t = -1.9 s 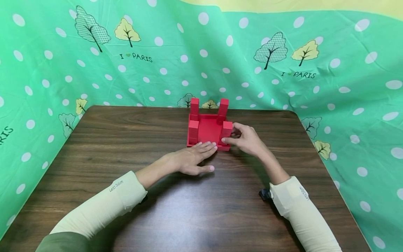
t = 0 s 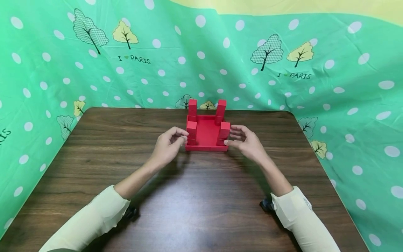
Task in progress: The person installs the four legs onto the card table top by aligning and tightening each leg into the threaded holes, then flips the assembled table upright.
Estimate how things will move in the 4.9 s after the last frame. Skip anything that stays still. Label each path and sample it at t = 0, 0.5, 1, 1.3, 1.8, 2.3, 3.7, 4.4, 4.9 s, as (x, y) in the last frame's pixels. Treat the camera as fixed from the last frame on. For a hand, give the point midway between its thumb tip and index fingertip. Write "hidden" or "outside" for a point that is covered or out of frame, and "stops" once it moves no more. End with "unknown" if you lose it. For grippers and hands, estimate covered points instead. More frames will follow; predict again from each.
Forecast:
red table leg: (224, 133) (224, 133) (224, 133) (224, 133) (224, 133) (223, 128) (223, 118) (224, 111) (223, 108)
left hand: (192, 137) (184, 131) (188, 131) (190, 131) (188, 131) (184, 131) (191, 132) (191, 127) (191, 125)
right hand: (234, 133) (232, 137) (228, 140) (226, 141) (229, 143) (232, 140) (233, 137) (233, 132) (234, 129)

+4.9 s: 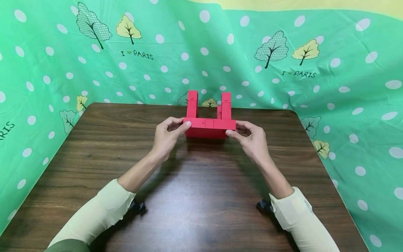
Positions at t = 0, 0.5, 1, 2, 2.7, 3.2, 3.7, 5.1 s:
left hand: (193, 122) (194, 118) (194, 117) (191, 115) (189, 127) (194, 131) (197, 131) (198, 120)

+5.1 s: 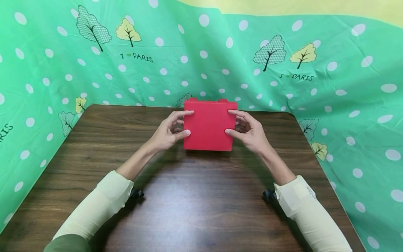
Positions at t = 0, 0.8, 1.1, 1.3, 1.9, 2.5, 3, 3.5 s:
red miniature table: (210, 126) (209, 121) stops
red table leg: (224, 101) hidden hidden hidden (223, 146) stops
left hand: (197, 122) (197, 114) (198, 111) (198, 111) (200, 109) stops
right hand: (235, 121) (235, 112) (234, 109) (234, 109) (233, 108) (232, 109) stops

